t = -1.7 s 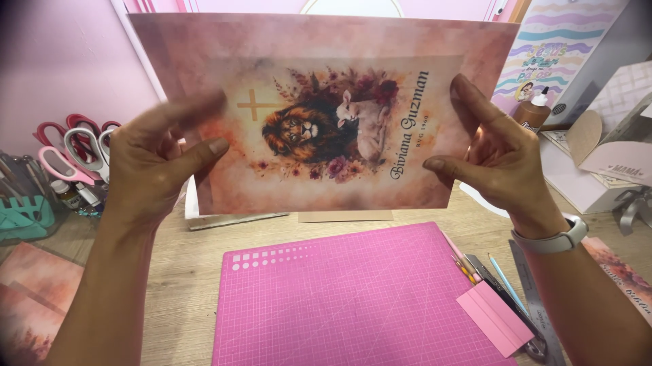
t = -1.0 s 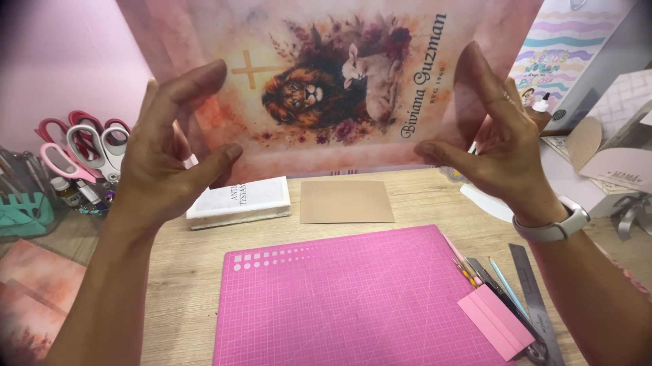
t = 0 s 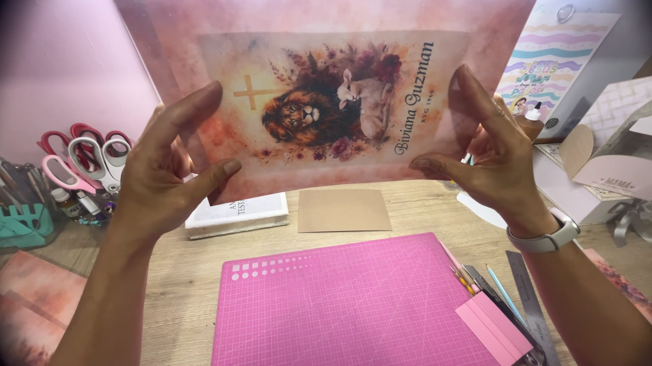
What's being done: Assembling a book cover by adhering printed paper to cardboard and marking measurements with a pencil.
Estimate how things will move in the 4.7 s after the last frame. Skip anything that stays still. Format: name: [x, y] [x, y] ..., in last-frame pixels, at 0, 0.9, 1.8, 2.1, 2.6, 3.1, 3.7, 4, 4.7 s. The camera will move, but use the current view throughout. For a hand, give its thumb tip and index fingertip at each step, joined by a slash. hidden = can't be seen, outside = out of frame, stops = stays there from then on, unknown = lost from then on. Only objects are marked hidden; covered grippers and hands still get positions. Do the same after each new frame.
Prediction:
lion and lamb printed photo paper with white back: [326, 100] [325, 104] [324, 106] [324, 107] [326, 108] [326, 108] [325, 109] [327, 107] [329, 124]
left hand: [235, 164]/[210, 92] [237, 169]/[211, 99] [237, 167]/[212, 101] [235, 167]/[211, 100] [238, 169]/[216, 101] [240, 169]/[218, 103] [239, 168]/[214, 102] [238, 167]/[222, 109] [237, 162]/[188, 120]
right hand: [421, 162]/[465, 75] [419, 160]/[471, 75] [418, 167]/[468, 80] [416, 166]/[468, 80] [421, 164]/[472, 77] [420, 166]/[471, 80] [419, 167]/[471, 81] [421, 169]/[471, 82] [414, 176]/[437, 138]

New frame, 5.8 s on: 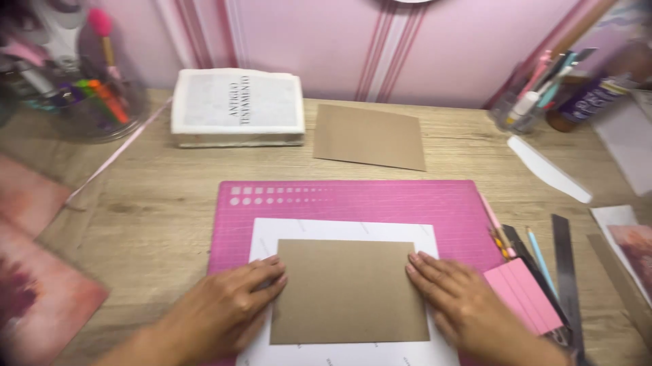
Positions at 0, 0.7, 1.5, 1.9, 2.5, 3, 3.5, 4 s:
lion and lamb printed photo paper with white back: [346, 297] [349, 283] stops
left hand: [266, 310]/[285, 281] [291, 334]/[289, 269] [284, 323]/[289, 268] [281, 308]/[291, 266] [286, 334]/[288, 265] [283, 305]/[297, 268] [321, 317]/[355, 276] [404, 318]/[405, 267]
right hand: [429, 307]/[409, 270] [409, 321]/[417, 270] [407, 326]/[419, 269] [406, 321]/[417, 266] [407, 318]/[413, 269] [412, 324]/[412, 265] [426, 315]/[411, 274] [501, 227]/[506, 224]

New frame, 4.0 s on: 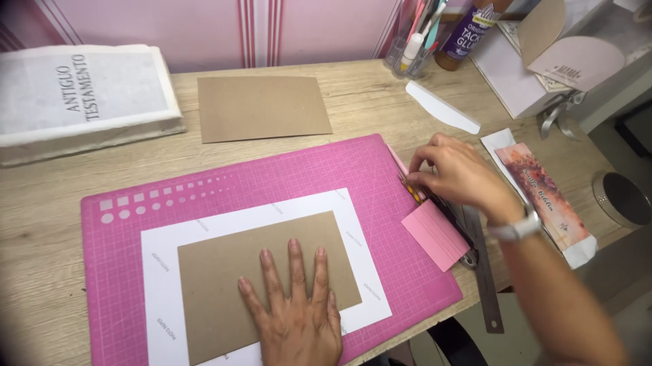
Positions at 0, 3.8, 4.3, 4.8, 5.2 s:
yellow-orange embossing stylus: [412, 190] [188, 312] [180, 254] [184, 225] [190, 217]
right hand: [406, 181]/[411, 176] [161, 352]/[176, 344] [157, 290]/[167, 283] [158, 258]/[173, 259] [159, 250]/[174, 252]

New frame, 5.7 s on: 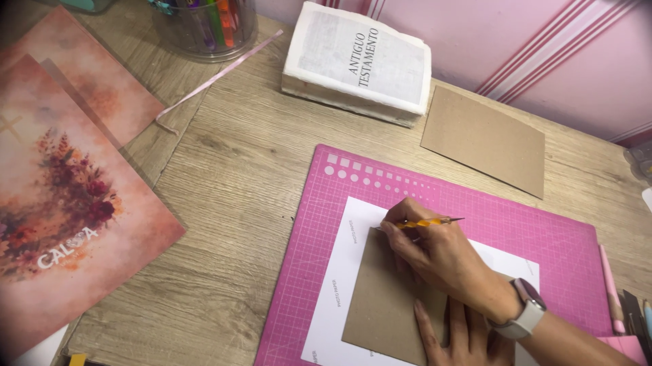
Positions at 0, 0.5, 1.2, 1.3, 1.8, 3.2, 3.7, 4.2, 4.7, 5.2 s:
brown cardboard rectangle: [430, 297] [430, 297] [430, 297] [430, 297] [430, 297] [488, 195] stops
yellow-orange embossing stylus: [425, 223] [492, 251] [535, 271] [589, 256] outside outside outside hidden hidden hidden
pink hooked weeding tool: [611, 289] [611, 289] [611, 289] [611, 289] [611, 289] [611, 289] [611, 289] [644, 267] outside outside
left hand: [510, 318]/[506, 296] outside/[514, 308] outside/[522, 322] outside/[522, 324] [436, 351]/[459, 323] unknown
right hand: [386, 230]/[391, 233] [455, 256]/[454, 257] [506, 272]/[500, 272] [563, 265]/[557, 271] outside [556, 203]/[561, 195] outside [649, 291]/[641, 296] [651, 291]/outside [621, 354]/[605, 340]

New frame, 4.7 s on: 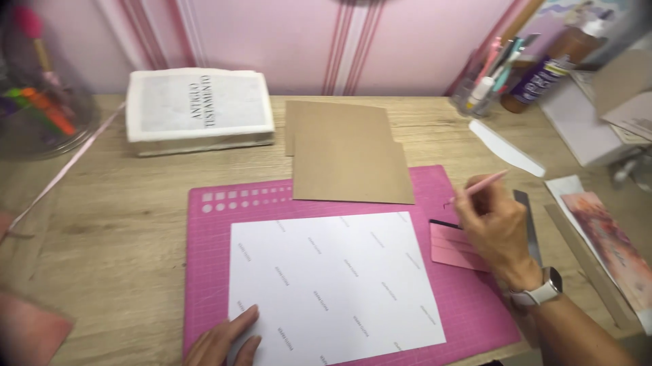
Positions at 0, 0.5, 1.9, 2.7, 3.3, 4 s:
pink hooked weeding tool: [481, 185] [500, 227] [286, 185] stops
pink squeegee: [461, 247] [473, 247] [475, 237] stops
left hand: [253, 339]/[254, 312] [235, 332]/[236, 300] [223, 247]/[232, 221] stops
right hand: [456, 193]/[463, 193] [475, 246]/[462, 241] [238, 200]/[244, 210] stops

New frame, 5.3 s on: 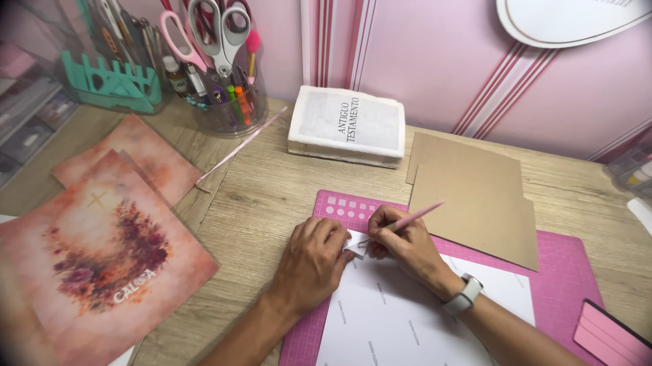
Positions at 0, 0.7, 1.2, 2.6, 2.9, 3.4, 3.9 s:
lion and lamb printed photo paper with white back: [430, 313] [433, 328] [435, 333] [440, 324] [434, 325] [443, 325] [437, 320]
pink hooked weeding tool: [410, 219] [429, 283] [384, 345] [467, 355] [583, 353] outside [567, 363]
left hand: [351, 254]/[345, 240] [335, 270]/[340, 259] [333, 310]/[345, 259] [331, 342]/[344, 262] [321, 346]/[354, 255] [330, 344]/[355, 253] [323, 334]/[334, 236]
right hand: [375, 232]/[372, 235] [395, 289]/[393, 271] [345, 307]/[346, 307] [422, 324]/[422, 332] [530, 321]/[536, 338] outside/[539, 320] outside/[508, 290]

